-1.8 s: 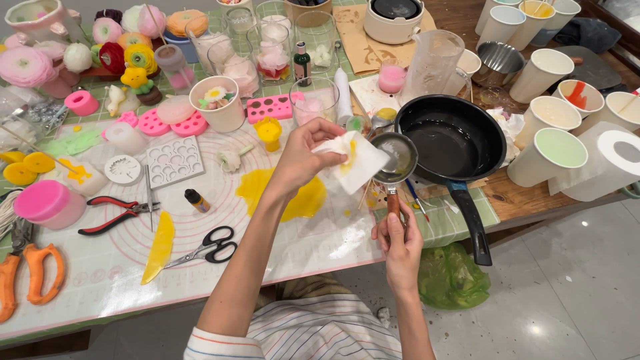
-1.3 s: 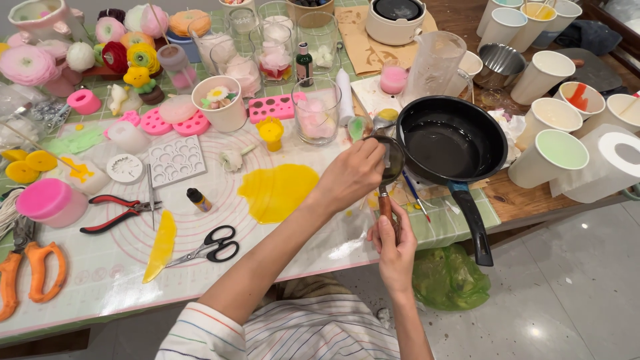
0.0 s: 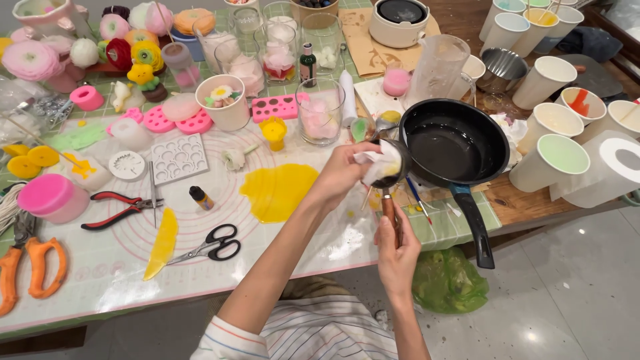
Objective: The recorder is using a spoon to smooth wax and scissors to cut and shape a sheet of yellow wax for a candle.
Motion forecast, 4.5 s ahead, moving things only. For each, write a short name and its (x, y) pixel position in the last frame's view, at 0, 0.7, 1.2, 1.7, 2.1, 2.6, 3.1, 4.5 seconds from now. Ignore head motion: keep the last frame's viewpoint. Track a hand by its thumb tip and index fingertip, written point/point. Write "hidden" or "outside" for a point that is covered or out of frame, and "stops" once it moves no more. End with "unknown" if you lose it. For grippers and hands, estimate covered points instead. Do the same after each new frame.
white paper tissue: (380, 162) (354, 138) (379, 157) (402, 174) (403, 177) (345, 129) (293, 114) (291, 120)
small metal ladle with wooden handle: (390, 176) (387, 169) (392, 167) (407, 168) (408, 167) (396, 153) (364, 64) (370, 51)
left hand: (376, 165)/(385, 152) (353, 152)/(353, 144) (374, 178)/(375, 175) (383, 182)/(390, 174) (389, 179)/(390, 175) (340, 135)/(350, 110) (289, 128)/(289, 99) (289, 115)/(288, 116)
right hand: (383, 219)/(388, 201) (394, 216)/(390, 198) (384, 218)/(388, 200) (393, 219)/(400, 203) (393, 220)/(402, 204) (398, 200)/(399, 184) (377, 72)/(369, 72) (369, 62)/(372, 67)

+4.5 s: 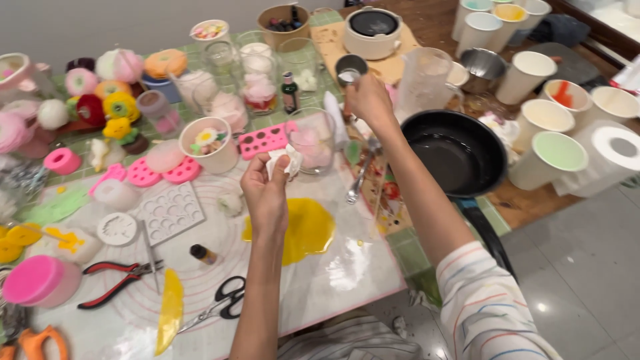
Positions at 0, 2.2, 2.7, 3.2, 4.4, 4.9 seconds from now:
small metal ladle with wooden handle: (350, 74) (332, 88) stops
yellow wax strip: (170, 310) hidden (165, 299) (156, 291) (299, 211) (355, 177)
black-handled scissors: (220, 304) (220, 304) (220, 304) (220, 304) (349, 268) (394, 216)
left hand: (283, 156)/(283, 156) (202, 247)/(186, 229) (158, 299)/(133, 290) (163, 308)/(143, 294) (284, 196)/(286, 207) (352, 180)/(346, 185)
right hand: (351, 85)/(354, 89) (394, 185)/(388, 169) (340, 230)/(335, 224) (345, 226)/(344, 219) (339, 290)/(336, 288) (379, 221)/(371, 232)

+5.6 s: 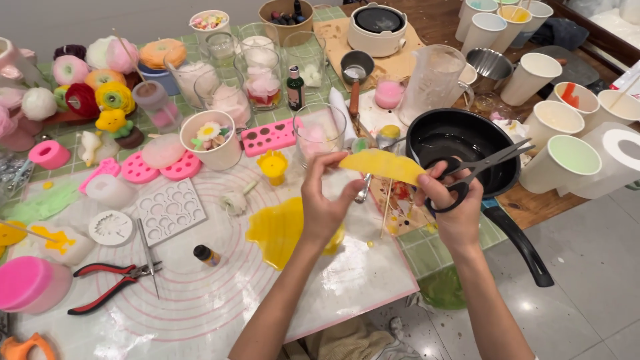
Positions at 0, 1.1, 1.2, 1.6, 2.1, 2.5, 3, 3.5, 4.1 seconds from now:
yellow wax strip: (383, 165) (335, 178) (337, 180) (345, 184) (343, 188) (339, 186) (358, 183) (363, 210) (363, 210)
black-handled scissors: (468, 176) (383, 218) (378, 219) (381, 216) (385, 220) (399, 213) (405, 222) stops
left hand: (366, 184)/(351, 162) (337, 176)/(351, 175) (340, 177)/(354, 177) (349, 181)/(363, 181) (352, 184)/(366, 186) (352, 183)/(357, 182) (353, 181)/(365, 187) (364, 203)/(366, 213) (366, 203)/(367, 213)
right hand: (420, 179)/(429, 179) (376, 222)/(378, 235) (372, 224)/(374, 239) (374, 218)/(379, 239) (375, 224)/(387, 247) (400, 211)/(395, 241) (410, 220)/(406, 245) (397, 236)/(408, 254) (394, 233)/(412, 250)

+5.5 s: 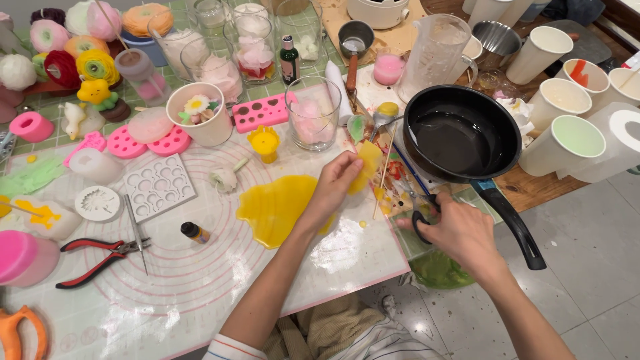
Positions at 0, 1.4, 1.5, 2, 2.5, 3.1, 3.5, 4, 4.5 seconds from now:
yellow wax strip: (365, 165) (326, 150) stops
black-handled scissors: (420, 212) (363, 188) stops
left hand: (360, 163)/(366, 168) (327, 150)/(338, 147) stops
right hand: (401, 225)/(441, 220) (349, 191)/(353, 204) (349, 191)/(354, 206) (346, 194)/(355, 209) (350, 194)/(356, 210) (349, 193)/(358, 210) (347, 196)/(358, 213) stops

